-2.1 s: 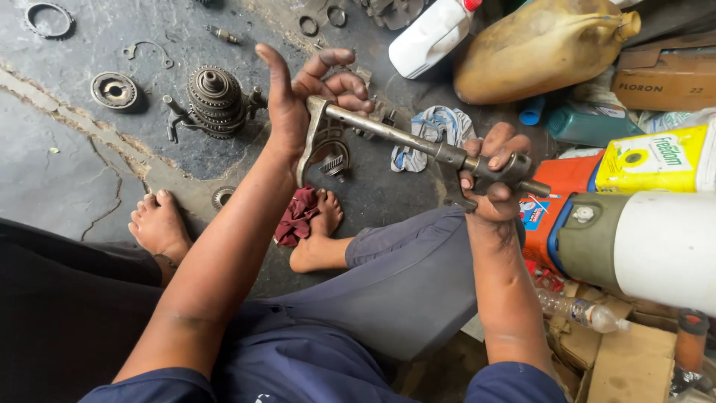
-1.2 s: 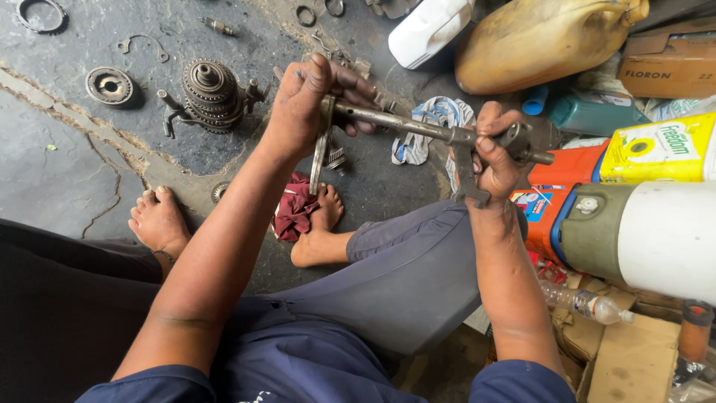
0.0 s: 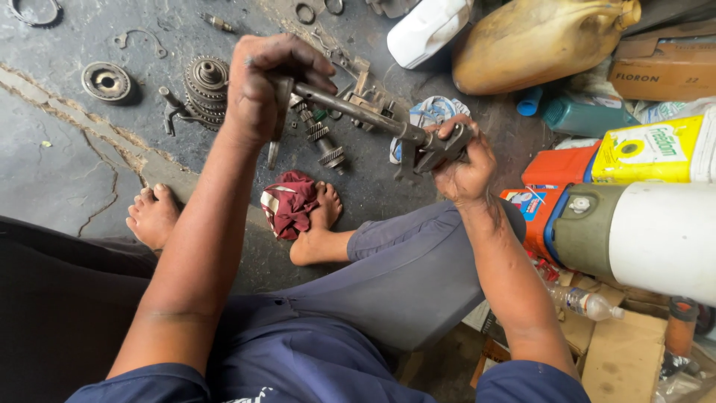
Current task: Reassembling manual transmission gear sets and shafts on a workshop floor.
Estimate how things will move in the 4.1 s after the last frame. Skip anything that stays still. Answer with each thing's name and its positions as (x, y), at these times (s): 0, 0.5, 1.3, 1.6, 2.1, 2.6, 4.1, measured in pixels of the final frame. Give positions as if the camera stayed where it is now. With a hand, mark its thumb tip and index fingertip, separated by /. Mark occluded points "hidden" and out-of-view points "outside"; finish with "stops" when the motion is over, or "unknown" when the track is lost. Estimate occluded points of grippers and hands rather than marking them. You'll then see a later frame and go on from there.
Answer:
silver shift fork: (280, 114) (364, 94) (391, 86) (365, 78) (343, 64) (292, 19) (348, 54)
steel shift rail with dark selector fork: (386, 124) (458, 103) (486, 106) (466, 108) (452, 113) (482, 110) (460, 109)
left hand: (262, 98)/(324, 75) (319, 37)/(374, 30) (385, 84)/(405, 76) (363, 75)/(391, 42) (362, 89)/(365, 61) (301, 35)/outside (343, 75)/(341, 31)
right hand: (486, 125)/(449, 134) (527, 112)/(491, 104) (529, 132)/(542, 115) (504, 147)/(522, 127) (538, 145)/(501, 129) (567, 157)/(531, 137) (530, 142)/(507, 124)

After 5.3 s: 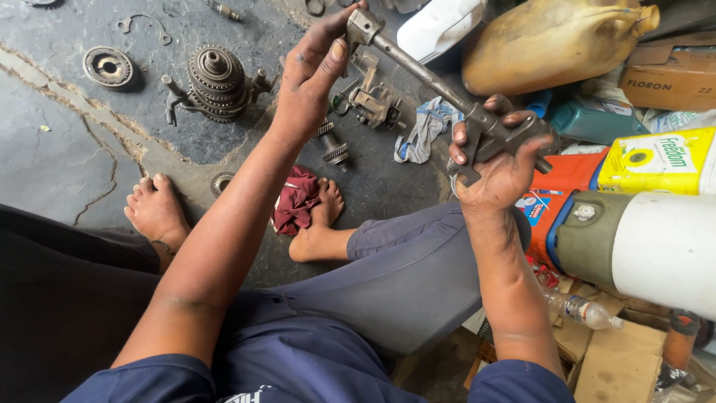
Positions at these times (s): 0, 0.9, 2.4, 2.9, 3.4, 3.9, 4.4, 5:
silver shift fork: (358, 30) (298, 135) (297, 156) (290, 141) (295, 119) (415, 87) (425, 94) (386, 90)
steel shift rail with dark selector fork: (461, 104) (344, 134) (326, 149) (316, 137) (372, 127) (496, 132) (515, 138) (473, 134)
left hand: (348, 51)/(356, 9) (314, 93)/(316, 86) unknown
right hand: (546, 141)/(506, 128) (342, 135)/(340, 131) (308, 144)/(310, 143) (307, 136)/(310, 136) (411, 115)/(390, 118) (599, 172)/(550, 159) (598, 177)/(553, 164) (556, 149)/(517, 146)

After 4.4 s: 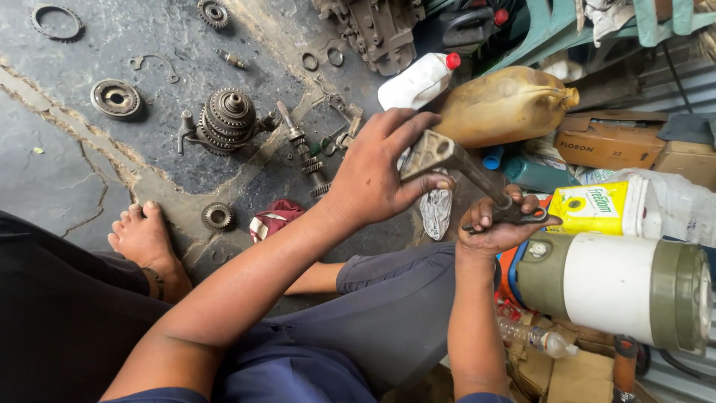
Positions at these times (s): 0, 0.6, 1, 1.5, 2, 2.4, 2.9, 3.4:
silver shift fork: (425, 154) (388, 147) (364, 138) (341, 129) (328, 115) (338, 116) (320, 95) (283, 139)
steel shift rail with dark selector fork: (490, 188) (454, 182) (443, 183) (421, 174) (429, 197) (436, 175) (410, 153) (371, 145)
left hand: (446, 191)/(434, 119) (387, 157)/(406, 119) (361, 156)/(365, 118) (338, 139)/(352, 112) (340, 140)/(357, 110) (359, 147)/(367, 111) (324, 105)/(343, 77) (309, 171)/(290, 118)
right hand: (561, 225)/(525, 213) (525, 199)/(493, 196) (527, 219)/(492, 204) (504, 193)/(468, 189) (505, 234)/(472, 219) (527, 217)/(482, 201) (498, 176)/(456, 171) (464, 136)/(421, 144)

